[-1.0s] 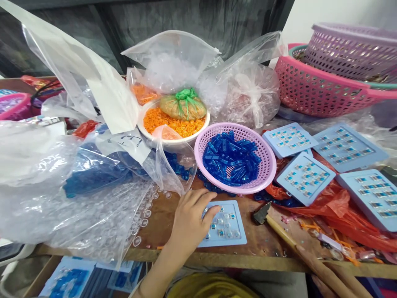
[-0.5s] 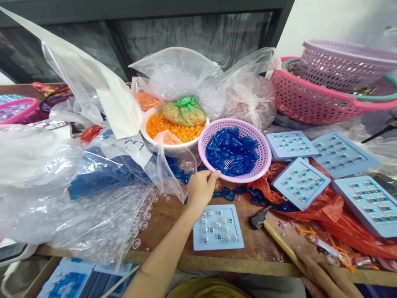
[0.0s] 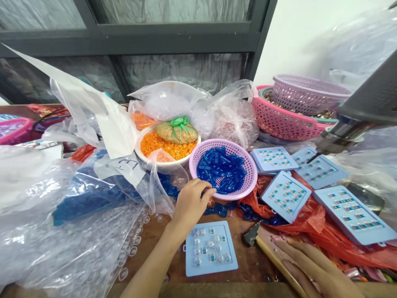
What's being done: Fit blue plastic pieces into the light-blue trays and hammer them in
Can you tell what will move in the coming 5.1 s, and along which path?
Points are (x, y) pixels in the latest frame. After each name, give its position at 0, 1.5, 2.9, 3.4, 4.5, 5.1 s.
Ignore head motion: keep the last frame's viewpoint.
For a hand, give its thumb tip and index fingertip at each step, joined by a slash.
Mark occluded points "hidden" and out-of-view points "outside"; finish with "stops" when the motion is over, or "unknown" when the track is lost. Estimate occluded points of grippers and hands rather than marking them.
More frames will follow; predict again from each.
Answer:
left hand: (212, 190)/(213, 195) (205, 241)/(209, 235) (159, 235)/(164, 235) (161, 237)/(167, 232) (199, 269)/(199, 257) (197, 266)/(205, 245)
right hand: (287, 263)/(269, 248) (214, 235)/(213, 238) (241, 227)/(241, 231) (241, 192)/(237, 195) (208, 248)/(198, 252) (205, 253)/(203, 237)

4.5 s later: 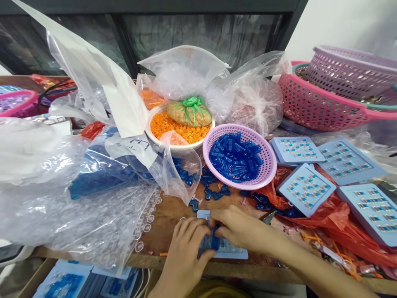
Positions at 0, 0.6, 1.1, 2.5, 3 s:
blue plastic piece: hidden hidden hidden (237, 226) (236, 216)
left hand: (210, 249)/(212, 238) (208, 245)/(215, 228) (206, 243)/(213, 223) (209, 240)/(216, 224) (210, 239)/(216, 224)
right hand: (220, 231)/(211, 235) (216, 235)/(215, 221) (220, 203)/(218, 205) (233, 220)/(240, 218) (237, 223)/(232, 205)

